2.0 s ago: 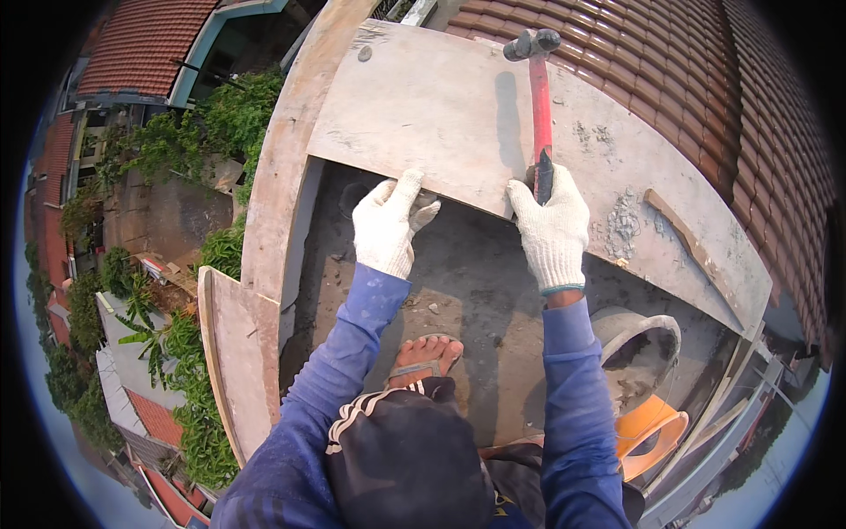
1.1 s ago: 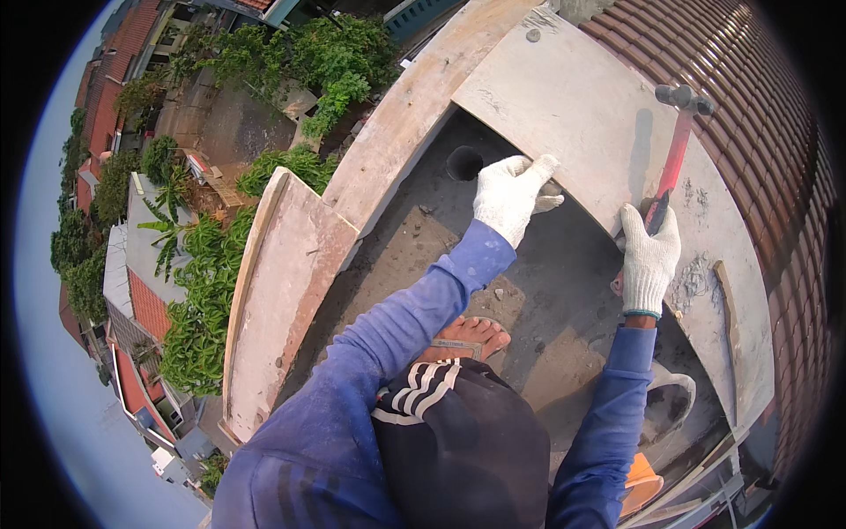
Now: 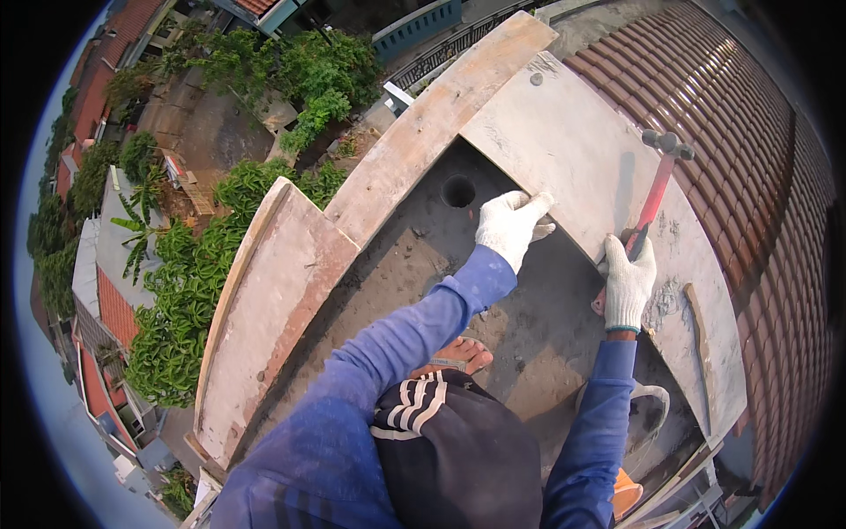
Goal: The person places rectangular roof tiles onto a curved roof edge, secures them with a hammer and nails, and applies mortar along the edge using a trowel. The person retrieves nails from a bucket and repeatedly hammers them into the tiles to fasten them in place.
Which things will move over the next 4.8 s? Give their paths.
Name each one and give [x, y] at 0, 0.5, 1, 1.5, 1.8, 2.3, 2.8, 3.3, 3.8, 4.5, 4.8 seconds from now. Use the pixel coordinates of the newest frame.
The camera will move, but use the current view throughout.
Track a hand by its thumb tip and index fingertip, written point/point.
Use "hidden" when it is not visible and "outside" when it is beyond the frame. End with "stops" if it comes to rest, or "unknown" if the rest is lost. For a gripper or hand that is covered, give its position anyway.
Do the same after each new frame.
red-handled hammer: [652, 205] [653, 207] [653, 208] [639, 193] [641, 194] [646, 199] [629, 186] [627, 185] [627, 186] [640, 190] [667, 246]
left hand: [547, 197]/[548, 206] [550, 199]/[550, 208] [547, 197]/[546, 211] [535, 190]/[534, 197] [536, 193]/[535, 200] [541, 193]/[540, 204] [535, 189]/[533, 196] [576, 182]/[594, 149] [603, 185]/[601, 173] [602, 194]/[601, 182] [600, 188]/[595, 175]
right hand: [612, 237]/[621, 238] [615, 237]/[622, 238] [615, 239]/[621, 239] [606, 234]/[615, 233] [608, 236]/[615, 233] [609, 235]/[616, 237] [597, 227]/[610, 228] [596, 228]/[611, 227] [594, 225]/[607, 230] [612, 220]/[612, 219] [629, 276]/[628, 272]

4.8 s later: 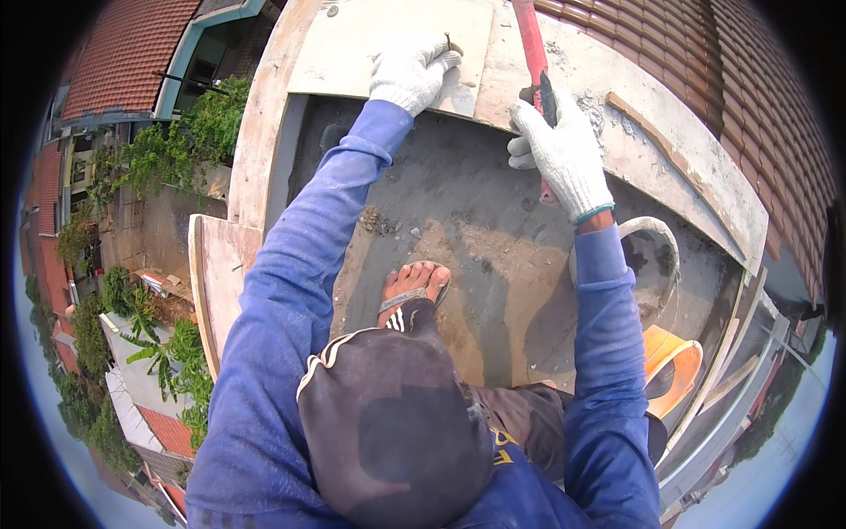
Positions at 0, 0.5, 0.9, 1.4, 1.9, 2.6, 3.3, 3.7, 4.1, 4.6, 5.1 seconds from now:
red-handled hammer: [535, 60] [525, 108] [514, 102] [533, 79] [521, 86] [515, 95] [561, 84] [500, 114] [491, 104] [490, 205] [478, 230]
metal nail: [448, 41] [451, 49] [454, 53] [459, 57] [454, 64] [458, 72] stops
left hand: [450, 58]/[443, 51] [452, 68]/[449, 60] [459, 73]/[464, 66] [457, 71]/[454, 67] [453, 77]/[452, 67] [470, 94]/[436, 29] [476, 95]/[435, 27] [478, 105]/[432, 26] [471, 101]/[433, 23] [299, 78]/[311, 83] [308, 73]/[313, 85]
right hand: [510, 109]/[517, 110] [538, 172]/[544, 167] [532, 162]/[547, 165] [549, 147]/[562, 149] [532, 156]/[546, 163] [531, 159]/[546, 165] [538, 157]/[550, 162] [515, 162]/[530, 170] [509, 169]/[518, 178] [497, 253]/[513, 246] [496, 271]/[512, 260]

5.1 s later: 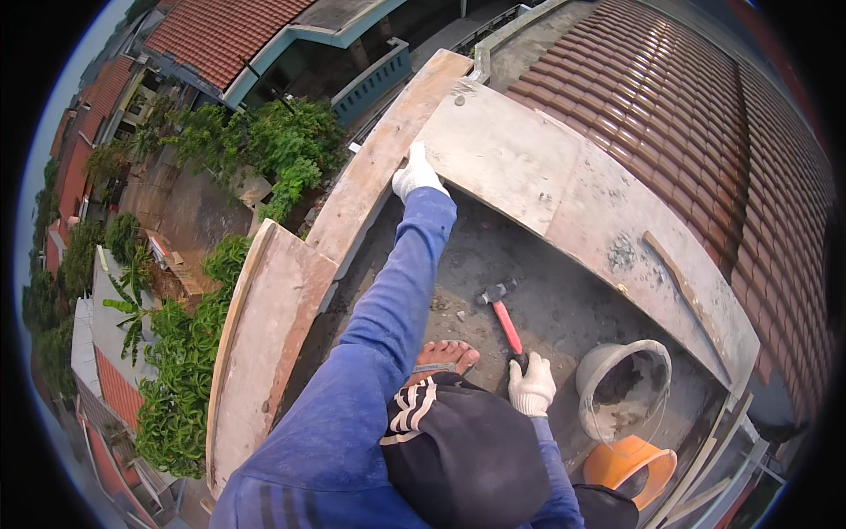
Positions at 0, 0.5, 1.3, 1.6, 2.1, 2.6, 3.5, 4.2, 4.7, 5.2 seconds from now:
red-handled hammer: [508, 327] [521, 319] [472, 154] [493, 218] [506, 334] [507, 355] stops
black baseball cap: hidden hidden hidden hidden [642, 482] [642, 482] [656, 524] outside outside outside
left hand: [418, 143]/[414, 153] [428, 145]/[430, 152] [429, 148]/[432, 153] [418, 148]/[416, 151] [390, 135]/[396, 136] [383, 115]/[387, 123] [685, 321]/[676, 291] [621, 458]/[621, 455] [615, 450]/[615, 447] [618, 467]/[615, 466]
right hand: [513, 364]/[529, 359] [523, 353]/[535, 345] [484, 185]/[500, 189] [502, 266]/[518, 259] [510, 386]/[522, 378] [692, 481]/[690, 473] [659, 528]/[663, 521] outside outside outside

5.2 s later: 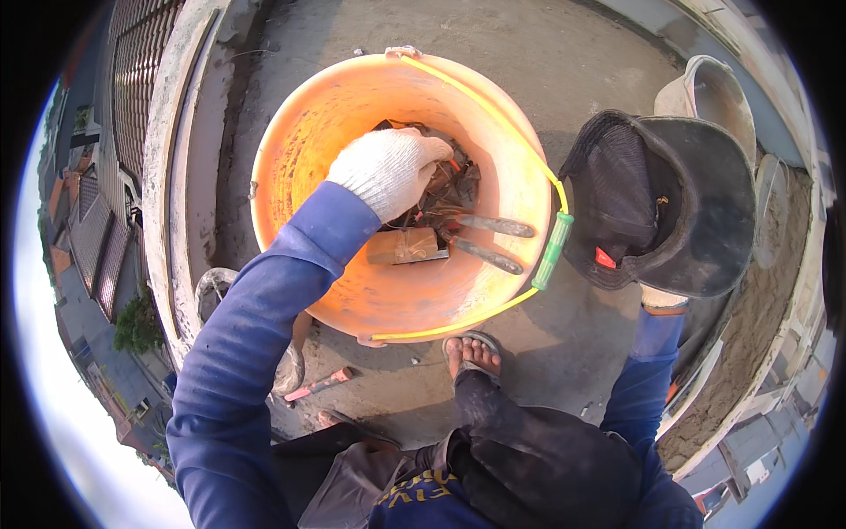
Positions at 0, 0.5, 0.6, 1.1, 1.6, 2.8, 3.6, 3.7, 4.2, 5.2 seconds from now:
black baseball cap: [657, 204] [657, 209] [654, 211] [648, 212] [648, 215] [646, 216] [641, 218] [641, 218] [643, 217] [370, 216]
left hand: [422, 166]/[433, 158] [440, 176]/[437, 168] [440, 179]/[445, 171] [442, 178]/[445, 175] [449, 186]/[447, 176] [441, 185]/[450, 181] [416, 157]/[417, 153] [418, 161]/[419, 158] [446, 190]/[445, 187] [146, 350]/[147, 335]
right hand: [640, 224]/[677, 194] [641, 227]/[677, 198] [641, 228]/[677, 199] [640, 228]/[674, 199] [638, 229]/[671, 201] [637, 230]/[666, 204] [637, 231]/[664, 206] [637, 230]/[664, 206] [638, 230]/[663, 207] [398, 207]/[397, 136]

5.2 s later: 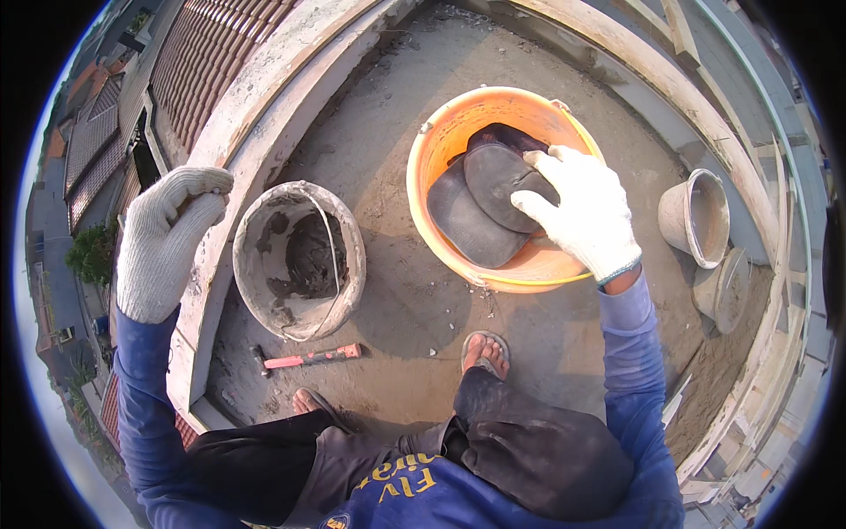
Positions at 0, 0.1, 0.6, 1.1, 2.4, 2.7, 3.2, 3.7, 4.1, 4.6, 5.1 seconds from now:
red-handled hammer: [307, 358] [307, 358] [302, 357] [324, 328] [191, 355] [193, 357] [194, 355] [186, 359] [188, 359] [196, 362] [192, 344]
black baseball cap: [492, 194] [474, 200] [474, 200] hidden hidden hidden hidden hidden hidden hidden hidden
left hand: [212, 202]/[224, 188] [171, 259]/[180, 245] [193, 421]/[193, 417] [178, 391]/[178, 387] stops
right hand: [537, 188]/[548, 149] [532, 184]/[542, 152] [334, 395]/[321, 369] [319, 352]/[315, 333] [180, 384]/[179, 371] [184, 384]/[183, 372] [183, 385]/[187, 374] [179, 393]/[182, 381] [183, 396]/[188, 384] [187, 396]/[191, 383] [182, 381]/[189, 368]

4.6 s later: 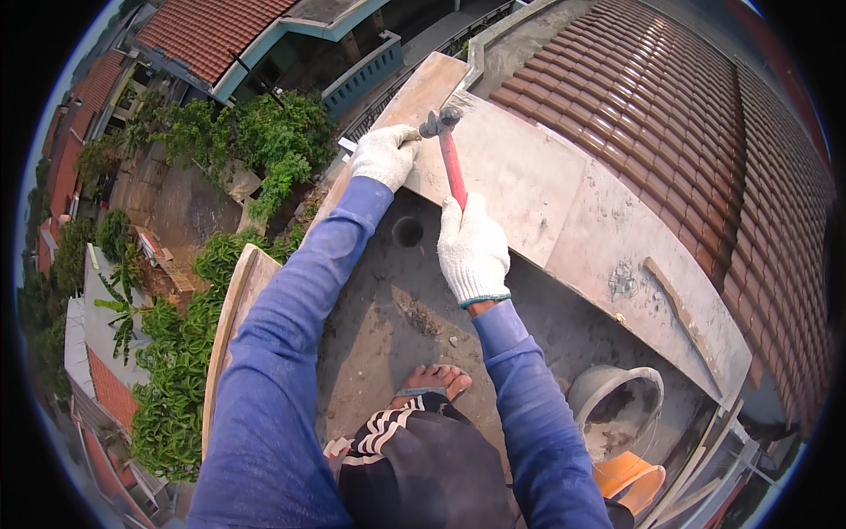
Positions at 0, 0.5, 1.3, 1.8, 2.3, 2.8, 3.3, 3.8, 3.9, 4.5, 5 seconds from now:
red-handled hammer: [453, 172] [480, 172] [485, 172] [488, 173] [477, 171] [481, 171] [466, 173] [480, 174] [477, 175] [477, 176] [468, 154]
metal nail: hidden hidden [418, 137] [424, 117] [418, 122] [412, 127] [407, 132] [419, 142] stops
left hand: [412, 143]/[415, 136] [413, 143]/[413, 135] [417, 139]/[413, 132] [417, 109]/[416, 108] [382, 126]/[373, 130] [444, 177]/[437, 174] [411, 140]/[406, 132] [417, 147]/[415, 142] [415, 147]/[412, 140] [421, 149]/[417, 141] [420, 152]/[418, 143]
right hand: [448, 202]/[464, 208] [475, 199]/[487, 206] [480, 197]/[495, 207] [479, 198]/[496, 208] [473, 199]/[493, 206] [475, 196]/[493, 202] [469, 201]/[488, 204] [478, 196]/[494, 206] [476, 199]/[493, 207] [477, 202]/[494, 208] [470, 196]/[490, 198]

